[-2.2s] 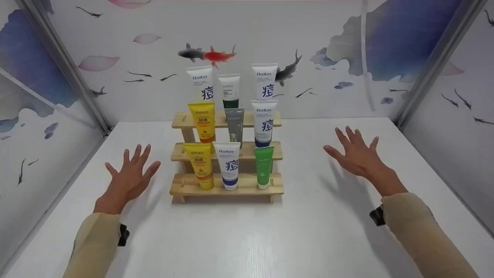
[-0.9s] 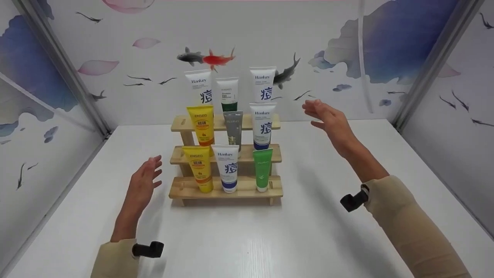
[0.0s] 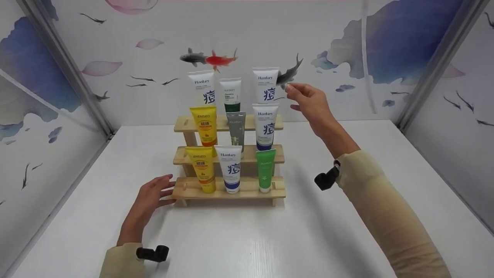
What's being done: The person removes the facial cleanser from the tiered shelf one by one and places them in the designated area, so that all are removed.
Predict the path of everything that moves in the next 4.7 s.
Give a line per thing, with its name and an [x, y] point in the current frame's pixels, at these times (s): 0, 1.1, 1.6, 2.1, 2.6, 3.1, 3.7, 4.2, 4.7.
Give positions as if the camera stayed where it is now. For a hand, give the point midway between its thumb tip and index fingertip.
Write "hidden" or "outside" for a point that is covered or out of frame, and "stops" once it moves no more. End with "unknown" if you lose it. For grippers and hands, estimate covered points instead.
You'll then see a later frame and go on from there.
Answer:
white and blue Hankey cleanser tube: [266, 92] [265, 92] [278, 87] [312, 88] [322, 111] [312, 125] [306, 144] [302, 149] [302, 153]
left hand: [175, 177] [182, 187] stops
right hand: [290, 89] [275, 82] [289, 73] [322, 73] [332, 95] [322, 111] [316, 130] [313, 136] [312, 141]

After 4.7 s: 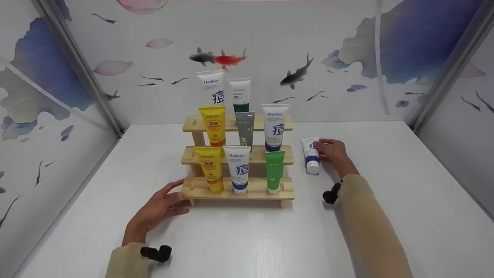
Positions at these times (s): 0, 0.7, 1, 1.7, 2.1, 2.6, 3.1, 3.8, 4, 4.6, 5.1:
white and dark green cleanser tube: [241, 100] [241, 100] [241, 100] [241, 100] [241, 100] [241, 100] [241, 100] [263, 86] [276, 80] [316, 89] [335, 111]
right hand: [321, 143] [319, 138] [316, 115] [288, 77] [265, 76] [251, 83] [250, 86] [273, 69] [288, 64] [327, 71] [345, 93]

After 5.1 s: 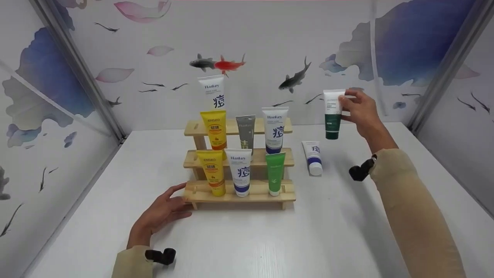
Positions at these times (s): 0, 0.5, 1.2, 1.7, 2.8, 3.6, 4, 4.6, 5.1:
white and dark green cleanser tube: [333, 114] [336, 135] [331, 154] [330, 157] stops
right hand: [343, 96] [344, 118] [340, 138] [338, 144] [335, 154] [328, 123] [313, 91] [269, 69] [235, 74]

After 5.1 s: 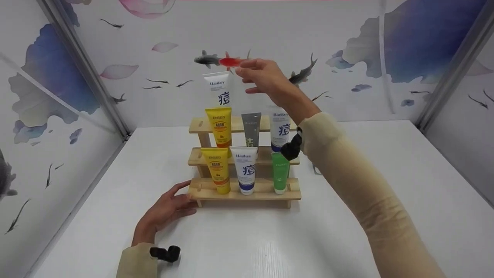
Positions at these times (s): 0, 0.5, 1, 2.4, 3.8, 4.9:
white and blue Hankey cleanser tube: [219, 96] [219, 96] [219, 96] [278, 77] [348, 126] [354, 156]
right hand: [241, 71] [232, 80] [226, 85] [287, 61] [358, 110] [361, 141]

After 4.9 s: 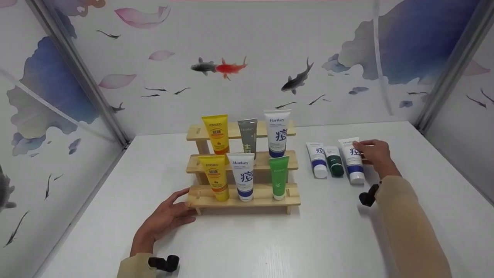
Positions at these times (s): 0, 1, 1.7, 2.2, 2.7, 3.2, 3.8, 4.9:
white and blue Hankey cleanser tube: [277, 135] [277, 135] [277, 135] [277, 135] [277, 135] [277, 135] [277, 135] [309, 133]
right hand: [360, 144] [360, 160] [354, 154] [346, 137] [316, 123] [296, 128] [284, 130] [314, 127]

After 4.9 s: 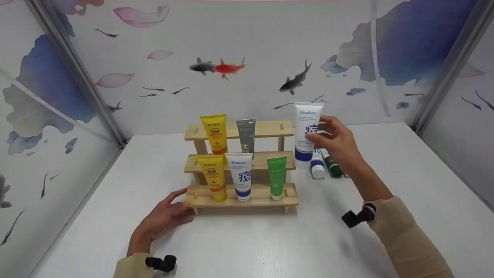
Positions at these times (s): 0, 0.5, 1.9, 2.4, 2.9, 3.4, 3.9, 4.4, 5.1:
white and blue Hankey cleanser tube: [306, 134] [340, 134] [365, 149] [366, 154] [363, 156] stops
right hand: [312, 127] [349, 122] [373, 140] [374, 146] [370, 149] [373, 151] [359, 132] [314, 119] [272, 127]

